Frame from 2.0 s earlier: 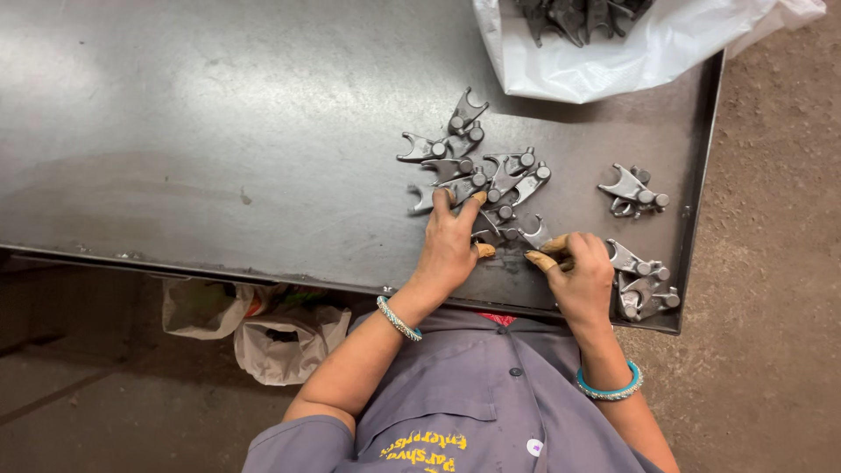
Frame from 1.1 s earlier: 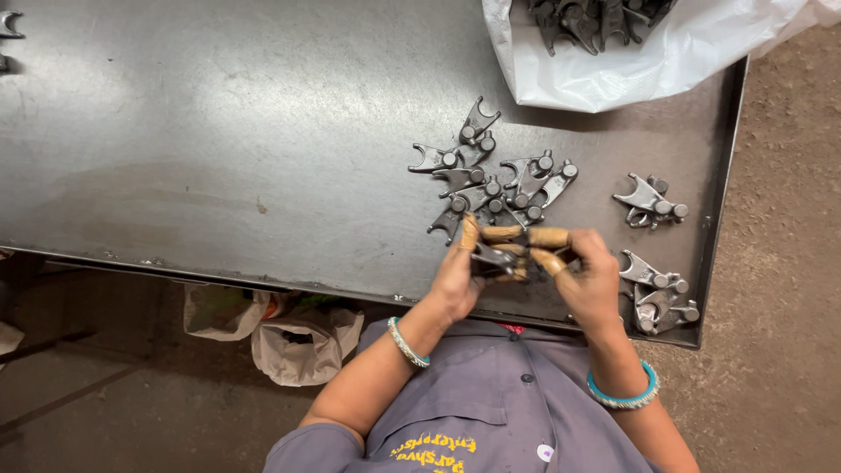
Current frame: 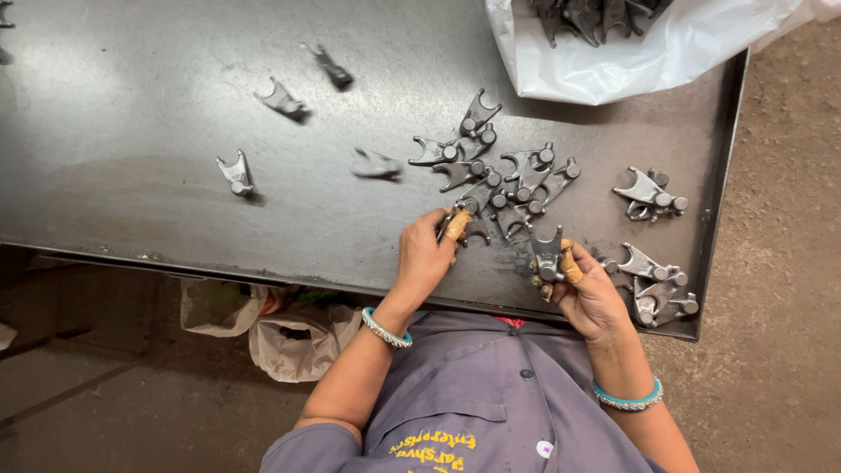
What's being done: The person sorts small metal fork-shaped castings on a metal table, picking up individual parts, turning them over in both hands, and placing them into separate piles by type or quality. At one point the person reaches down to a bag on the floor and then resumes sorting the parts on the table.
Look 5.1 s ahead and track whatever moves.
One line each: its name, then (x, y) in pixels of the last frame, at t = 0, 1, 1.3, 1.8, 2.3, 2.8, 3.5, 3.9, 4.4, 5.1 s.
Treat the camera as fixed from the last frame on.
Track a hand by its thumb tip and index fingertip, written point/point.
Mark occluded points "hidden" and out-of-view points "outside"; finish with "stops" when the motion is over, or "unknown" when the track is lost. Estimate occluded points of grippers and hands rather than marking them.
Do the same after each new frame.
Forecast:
metal fork casting: (449, 226) (462, 230) (434, 224) (455, 229) (469, 224) (484, 233) (468, 240) (471, 244) (492, 251) (464, 260)
metal fork casting: (548, 255) (645, 193) (684, 181) (676, 181) stops
metal fork casting: hidden (519, 225) (519, 225) (519, 234) (538, 260) (568, 249) (473, 237) (476, 238) (496, 248) (468, 254)
metal fork casting: hidden hidden hidden hidden hidden (525, 212) (533, 226) (532, 246) (572, 252) (473, 248)
metal fork casting: hidden hidden hidden hidden hidden hidden (514, 242) (514, 242) (514, 242) (533, 245)
left hand: (450, 229)/(454, 216) (493, 233)/(486, 220) (469, 229)/(451, 204) (476, 238)/(461, 206) (484, 237)/(472, 205) (500, 244)/(489, 212) (478, 230)/(486, 214) (483, 241)/(490, 226) (502, 250)/(512, 236) (467, 217)/(490, 211)
right hand: (566, 257)/(554, 249) (628, 210)/(650, 199) (663, 184)/(695, 174) (539, 245)/(543, 229) (535, 276)/(551, 255) (588, 254)/(578, 239) (527, 242)/(528, 213) (542, 259)/(549, 236) (594, 251)/(590, 225) (524, 253)/(534, 224)

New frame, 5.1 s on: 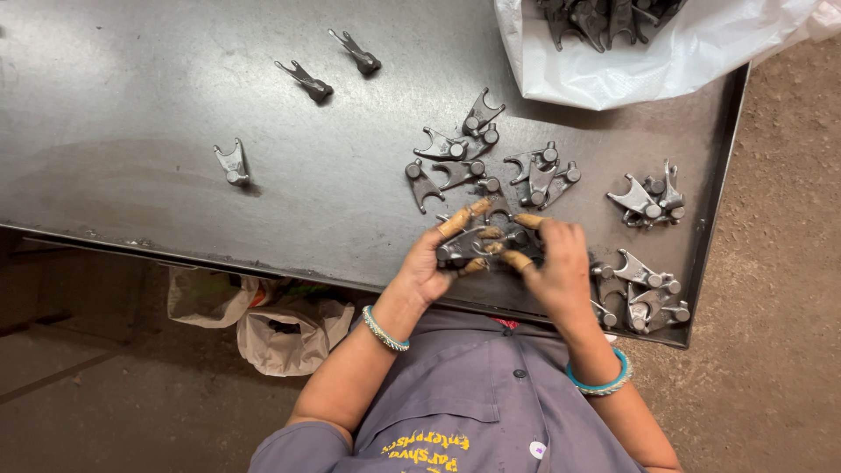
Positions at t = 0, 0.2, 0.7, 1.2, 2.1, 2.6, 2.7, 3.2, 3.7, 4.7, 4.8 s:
metal fork casting: (453, 258) (446, 255) (458, 264) (467, 270) (529, 164) hidden hidden hidden hidden hidden hidden
metal fork casting: (457, 252) (450, 249) (462, 260) (471, 266) (536, 160) hidden hidden hidden hidden hidden hidden
metal fork casting: (463, 246) (455, 244) (466, 256) (476, 262) (541, 156) hidden hidden hidden hidden hidden hidden
metal fork casting: (524, 240) (529, 247) (542, 256) (541, 256) (571, 144) hidden hidden hidden hidden hidden hidden
metal fork casting: (495, 198) (495, 198) (495, 198) (495, 198) (530, 213) (525, 226) (541, 227) (549, 248) (553, 246) (543, 246) (545, 249)
metal fork casting: hidden hidden hidden (556, 182) (556, 182) (556, 182) (570, 163) (541, 209) stops
metal fork casting: hidden hidden hidden (536, 176) hidden hidden hidden (524, 198) stops
left hand: (458, 213)/(482, 208) (444, 213)/(466, 209) (461, 229)/(477, 225) (472, 238)/(488, 234) (530, 93)/(566, 110) (590, 148)/(579, 131) (575, 182)/(595, 142) (535, 209)/(546, 189) (529, 230)/(538, 214) (521, 230)/(510, 226) (522, 234)/(510, 231)
right hand: (514, 252)/(526, 223) (518, 251)/(531, 227) (568, 255)/(571, 227) (565, 256)/(566, 227) (519, 231)/(547, 192) (518, 247)/(539, 234) (528, 245)/(562, 227) (563, 257)/(574, 242) (569, 255)/(563, 238) (576, 244)/(552, 246) (578, 239)/(552, 245)

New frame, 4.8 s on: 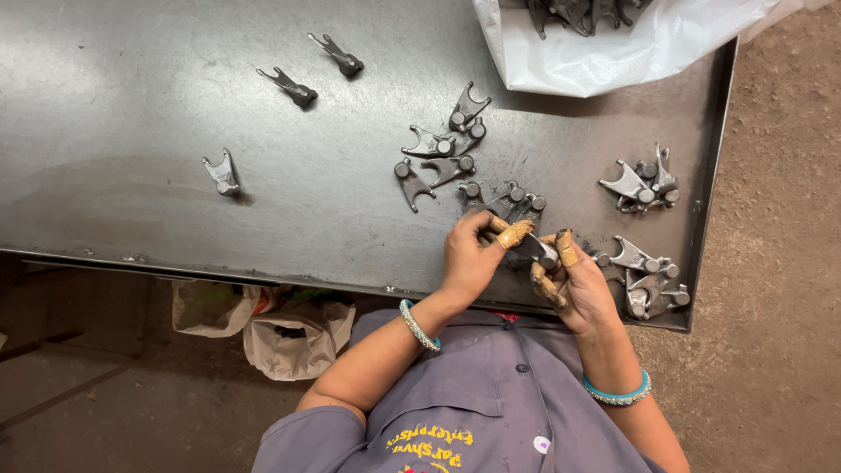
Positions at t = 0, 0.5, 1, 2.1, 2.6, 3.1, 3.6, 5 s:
metal fork casting: (535, 250) (493, 257) (453, 213) (454, 211) (459, 218) (469, 240) (486, 254) (448, 241)
metal fork casting: (531, 212) (531, 212) (528, 246) (619, 169) stops
metal fork casting: (509, 202) (509, 202) (509, 202) (505, 211) (534, 229) (549, 231) (530, 234) (454, 233)
metal fork casting: (473, 198) (473, 198) (473, 198) (473, 198) (483, 223) (507, 239) hidden (535, 247)
left hand: (512, 235)/(500, 233) (479, 211)/(511, 232) (475, 219)/(458, 177) (464, 224)/(458, 186) (475, 232)/(465, 200) (498, 235)/(490, 207) (496, 222)/(508, 220) (429, 194)/(468, 200)
right hand: (569, 237)/(543, 244) (522, 254)/(522, 237) (529, 254)/(548, 225) (535, 220)/(500, 198) (526, 244)/(558, 215) (572, 237)/(562, 228) (560, 242)/(548, 232) (556, 232)/(547, 215)

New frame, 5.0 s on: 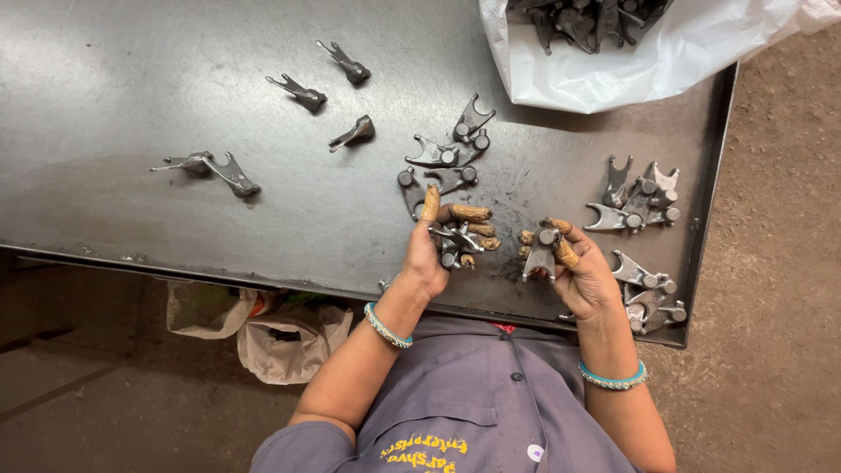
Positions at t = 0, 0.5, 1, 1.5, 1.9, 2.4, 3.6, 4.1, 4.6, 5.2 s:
metal fork casting: (451, 247) (603, 15) hidden hidden hidden hidden hidden hidden hidden hidden
metal fork casting: (457, 239) (612, 6) hidden hidden hidden hidden hidden hidden hidden hidden
metal fork casting: (540, 255) (671, 19) hidden hidden hidden hidden hidden hidden hidden hidden
metal fork casting: (234, 175) (243, 168) (252, 162) (259, 157) (418, 182) (436, 192) hidden hidden hidden hidden
metal fork casting: (300, 93) (300, 93) (300, 93) (300, 93) (300, 93) (322, 83) hidden hidden hidden hidden
metal fork casting: (188, 163) (188, 163) (188, 163) (244, 121) (407, 159) (440, 158) hidden hidden hidden hidden
metal fork casting: (355, 134) (355, 134) (355, 134) (355, 134) (426, 128) (497, 132) (497, 132) hidden hidden hidden
metal fork casting: (404, 286) (404, 286) (404, 286) (404, 286) (404, 286) (404, 286) (416, 266) (484, 228) (486, 267) hidden
metal fork casting: (431, 154) (431, 154) (431, 154) (446, 159) (454, 188) (481, 172) stops
metal fork casting: (472, 118) (472, 118) (472, 118) (484, 121) (499, 167) (516, 222) (539, 239) (561, 254) (541, 252) (514, 253)
metal fork casting: (451, 179) (451, 179) (451, 179) (462, 183) (474, 215) (516, 250) (529, 245) stops
metal fork casting: (473, 148) (473, 148) (473, 148) (500, 172) (519, 189) (543, 209) stops
metal fork casting: (413, 192) (413, 192) (413, 192) (413, 192) (432, 217) (505, 195) stops
left hand: (435, 199)/(472, 207) (582, 6)/outside (302, 170)/(225, 126) (280, 172)/(253, 95) (426, 201)/(428, 139) (362, 66)/(323, 20) (430, 282)/(424, 233) (480, 227)/(480, 202) (508, 261)/(509, 246) (500, 241)/(517, 229)
right hand: (559, 241)/(549, 224) (685, 48)/(719, 12) (472, 192)/(474, 139) (465, 203)/(444, 140) (477, 229)/(464, 172) (538, 246)/(559, 218) (538, 268)/(556, 247) (585, 271)/(581, 258) (578, 264)/(569, 257) (517, 281)/(543, 262)

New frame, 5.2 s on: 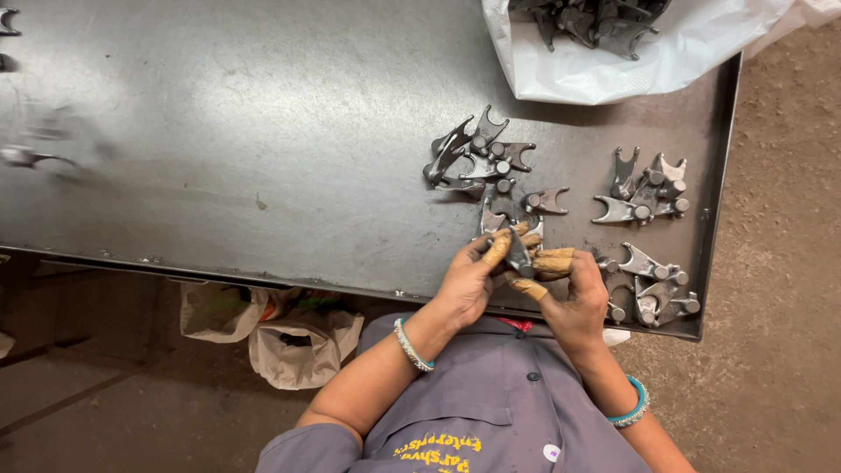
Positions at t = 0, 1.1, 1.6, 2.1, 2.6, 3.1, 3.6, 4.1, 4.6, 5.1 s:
metal fork casting: hidden (458, 246) (480, 263) (432, 261) (472, 266) (467, 268) (474, 274) (465, 267) (417, 243) hidden
metal fork casting: (516, 252) (460, 243) (483, 261) (435, 259) (475, 264) (469, 267) (477, 272) (469, 266) (420, 241) hidden
metal fork casting: (532, 234) (558, 243) (484, 253) (437, 250) (477, 255) (472, 258) (478, 264) (470, 257) (423, 231) (429, 229)
metal fork casting: (545, 201) (545, 201) (545, 201) (559, 215) (563, 242) (564, 235) (554, 242) (509, 230) (428, 223) (437, 224)
metal fork casting: (490, 217) (490, 217) (490, 217) (490, 217) (490, 217) (490, 217) (490, 217) (507, 220) (517, 222) (650, 183)
left hand: (503, 240)/(520, 229) (451, 210)/(479, 203) (468, 216)/(509, 228) (439, 217)/(470, 218) (477, 225)/(502, 227) (470, 229)/(496, 223) (481, 236)/(507, 230) (456, 215)/(496, 225) (410, 205)/(437, 201) (430, 205)/(456, 190)
right hand: (520, 280)/(546, 260) (583, 250)/(561, 254) (548, 232)/(557, 211) (558, 230)/(575, 197) (593, 246)/(597, 217) (586, 237)/(579, 208) (577, 238)/(576, 227) (526, 239)/(529, 224) (509, 241)/(534, 224) (651, 190)/(675, 185)

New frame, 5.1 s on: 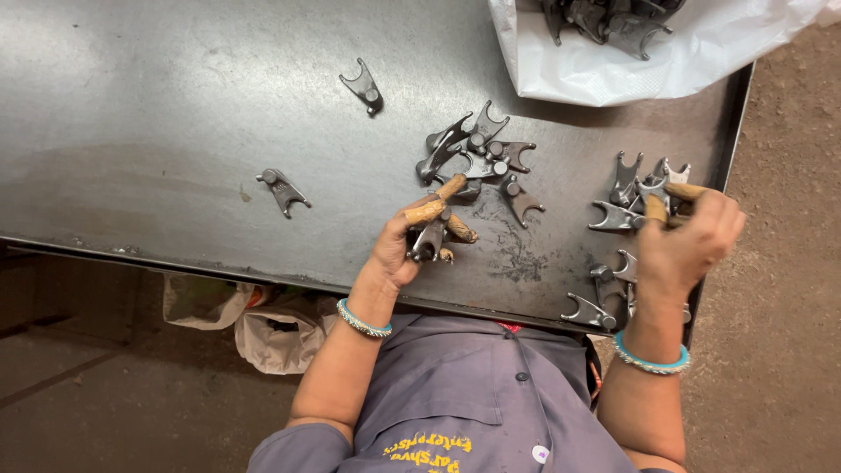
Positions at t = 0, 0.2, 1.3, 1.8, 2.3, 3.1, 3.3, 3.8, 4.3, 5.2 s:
metal fork casting: (481, 167) (481, 167) (481, 167) (481, 167) (481, 167) (481, 167) (481, 170) (502, 224) (515, 232) (665, 14)
metal fork casting: (428, 239) (431, 244) (476, 272) (423, 251) (428, 254) (394, 220) (386, 208) (405, 232) (407, 242) (608, 28)
metal fork casting: (520, 201) (520, 201) (491, 257) (422, 233) (426, 233) (392, 196) (383, 184) (402, 206) (404, 218) (596, 12)
metal fork casting: (461, 189) (461, 189) (461, 189) (481, 224) (507, 234) (625, 196) (631, 190) (631, 190) (631, 190) hidden
left hand: (429, 208)/(455, 192) (435, 206)/(456, 205) (471, 228)/(506, 230) (403, 206)/(447, 194) (405, 210)/(451, 199) (369, 181)/(407, 154) (360, 170)/(397, 140) (383, 190)/(421, 174) (383, 200)/(423, 184) outside
right hand: (652, 200)/(678, 198) (514, 213)/(543, 184) (530, 239)/(524, 226) (486, 241)/(510, 208) (513, 248)/(538, 217) (587, 200)/(614, 187) (491, 196)/(496, 165) (502, 247)/(515, 226) (526, 246)/(531, 236) (687, 76)/(700, 72)

